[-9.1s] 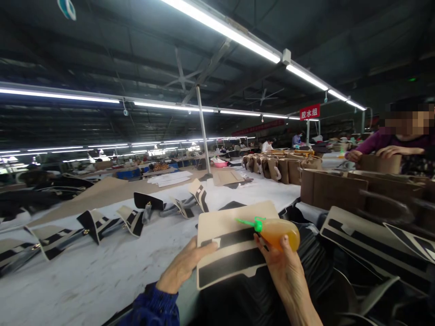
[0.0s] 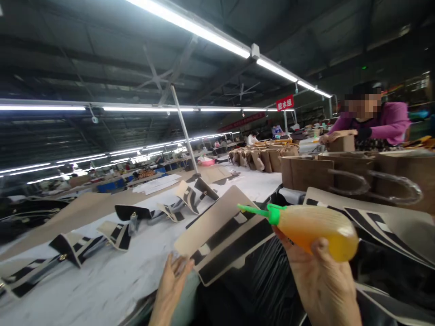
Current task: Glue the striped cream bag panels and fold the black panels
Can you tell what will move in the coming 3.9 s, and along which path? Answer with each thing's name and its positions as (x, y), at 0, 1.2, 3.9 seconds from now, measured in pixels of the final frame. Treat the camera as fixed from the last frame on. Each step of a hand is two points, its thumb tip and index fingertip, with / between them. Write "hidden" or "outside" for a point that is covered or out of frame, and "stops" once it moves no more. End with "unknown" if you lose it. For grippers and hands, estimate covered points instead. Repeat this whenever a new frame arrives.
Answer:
glue bottle with green nozzle: (313, 230) (261, 231) (275, 236)
striped cream bag panel: hidden (258, 260) (246, 255)
right hand: (310, 230)/(313, 209) (259, 235)/(263, 211) (262, 244)/(289, 228)

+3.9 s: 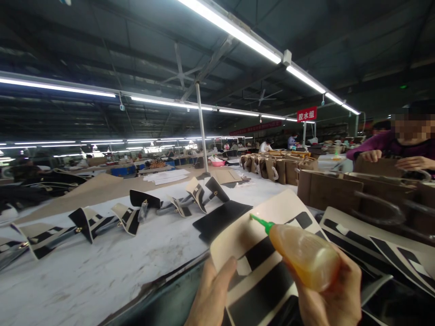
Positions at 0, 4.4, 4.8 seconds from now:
glue bottle with green nozzle: (302, 254) hidden (392, 255)
striped cream bag panel: (262, 267) (256, 184) (290, 192)
left hand: (231, 253)/(227, 250) (246, 182)/(245, 182) unknown

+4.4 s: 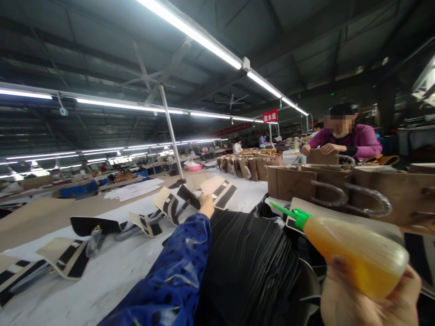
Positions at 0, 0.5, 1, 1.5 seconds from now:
glue bottle with green nozzle: hidden (345, 248) (403, 279) outside
striped cream bag panel: (219, 191) (253, 194) stops

